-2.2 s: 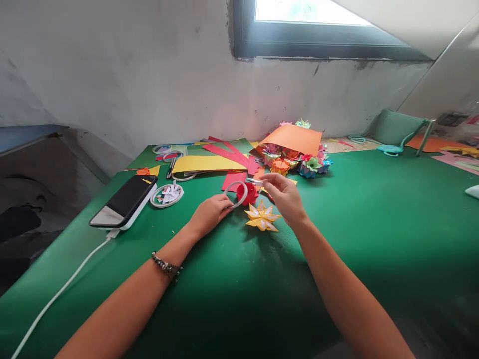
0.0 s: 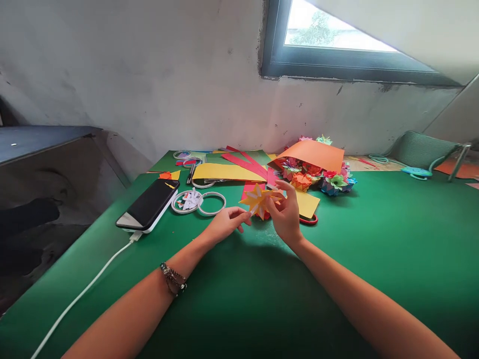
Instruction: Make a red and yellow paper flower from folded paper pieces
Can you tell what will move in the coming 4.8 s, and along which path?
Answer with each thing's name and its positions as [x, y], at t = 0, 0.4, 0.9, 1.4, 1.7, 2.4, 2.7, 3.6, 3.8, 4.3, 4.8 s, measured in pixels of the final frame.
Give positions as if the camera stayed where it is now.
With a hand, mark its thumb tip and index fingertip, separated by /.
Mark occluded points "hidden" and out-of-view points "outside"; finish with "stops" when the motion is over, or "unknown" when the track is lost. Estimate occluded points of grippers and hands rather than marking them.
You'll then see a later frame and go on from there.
yellow paper star flower: [258, 201] [255, 202] [255, 211] [253, 208] [253, 205] [257, 203] [258, 203] [264, 202] [260, 205] [260, 210] [260, 211]
left hand: [255, 214]/[250, 222] [244, 203]/[238, 202] [252, 215]/[244, 214] [243, 209]/[240, 214] [244, 207]/[244, 212] [251, 208]/[255, 212] [254, 209]/[256, 213] [253, 207]/[249, 216] [251, 209]/[246, 216] [258, 212]/[251, 220] [253, 211]/[244, 215]
right hand: [266, 196]/[273, 186] [261, 199]/[265, 186] [260, 206]/[261, 192] [269, 198]/[272, 185] [259, 206]/[259, 195] [257, 209]/[258, 198] [257, 208]/[258, 199] [264, 200]/[275, 180] [260, 206]/[260, 194] [259, 211]/[256, 199] [259, 210]/[258, 199]

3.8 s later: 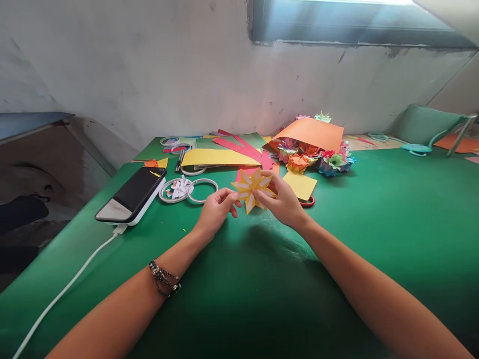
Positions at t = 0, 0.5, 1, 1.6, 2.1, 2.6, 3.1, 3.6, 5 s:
left hand: [243, 193]/[238, 202] [250, 197]/[244, 205] [245, 196]/[236, 201] [245, 197]/[235, 199] [239, 196]/[234, 209] [238, 195]/[234, 201] [248, 195]/[245, 200] [246, 199]/[246, 201] [245, 201]/[247, 206]
right hand: [253, 190]/[252, 177] [252, 195]/[248, 182] [252, 195]/[250, 183] [250, 196]/[249, 186] [252, 195]/[251, 184] [259, 186]/[267, 165] [244, 197]/[244, 197] [245, 197]/[245, 200] [249, 195]/[249, 202]

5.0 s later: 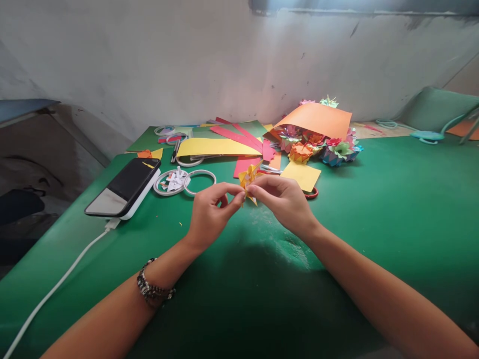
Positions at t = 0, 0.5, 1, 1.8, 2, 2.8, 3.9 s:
yellow paper star flower: [249, 182] [250, 182] [250, 183] [241, 196] [238, 199] [244, 192] [242, 191]
left hand: [244, 193]/[246, 198] [244, 195]/[246, 199] [241, 191]/[241, 196] [229, 187]/[229, 195] [225, 188]/[223, 195] [228, 182]/[227, 189] [228, 183]/[227, 189]
right hand: [248, 187]/[248, 195] [247, 189]/[249, 197] [250, 188]/[253, 195] [202, 163]/[204, 167] [174, 170]/[175, 174] [241, 172]/[239, 155] [235, 185]/[237, 182]

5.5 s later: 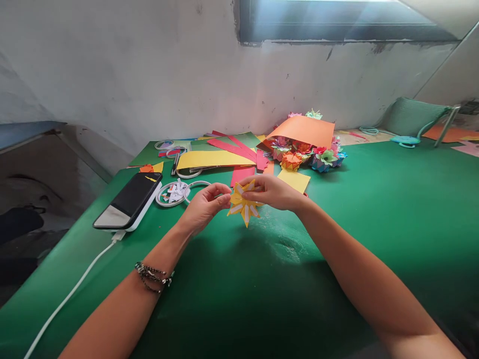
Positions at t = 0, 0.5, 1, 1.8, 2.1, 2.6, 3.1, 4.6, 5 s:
yellow paper star flower: [245, 203] [250, 216] [250, 199] [234, 172] [234, 171] [231, 173] [232, 173] [233, 197] [237, 193]
left hand: [235, 197]/[230, 195] [237, 197]/[235, 199] [235, 196]/[232, 203] [232, 189]/[228, 190] [234, 190]/[230, 191] [232, 192]/[231, 193] [233, 194]/[231, 196] [158, 186]/[137, 177] [232, 190]/[226, 193]
right hand: [242, 196]/[234, 194] [244, 209]/[236, 191] [248, 178]/[245, 166] [229, 186]/[229, 188] [229, 187]/[230, 190] [232, 186]/[230, 191] [232, 185]/[233, 192] [234, 188]/[233, 193] [238, 185]/[238, 192]

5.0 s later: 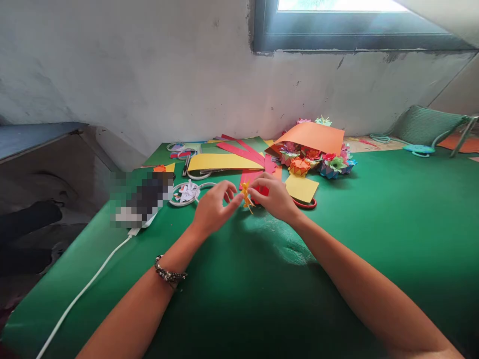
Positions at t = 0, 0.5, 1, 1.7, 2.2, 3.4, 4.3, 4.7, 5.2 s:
yellow paper star flower: [246, 195] [242, 198] [245, 188] [244, 179] [246, 181] [246, 182] [247, 183] stops

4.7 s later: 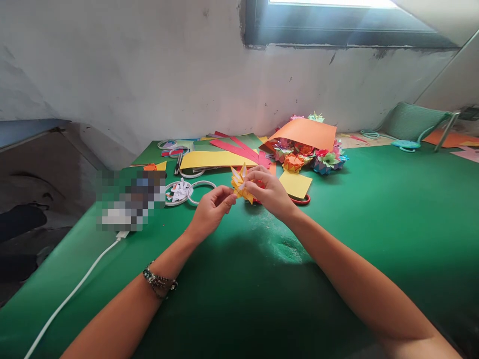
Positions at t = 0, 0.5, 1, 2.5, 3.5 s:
left hand: [242, 194]/[234, 201] [240, 195]/[233, 199] [239, 195]/[232, 198] [227, 188]/[225, 189] [225, 184]/[222, 187]
right hand: [245, 184]/[246, 187] [248, 185]/[247, 187] [249, 186]/[249, 189] [254, 195]/[255, 201] [249, 193]/[247, 198]

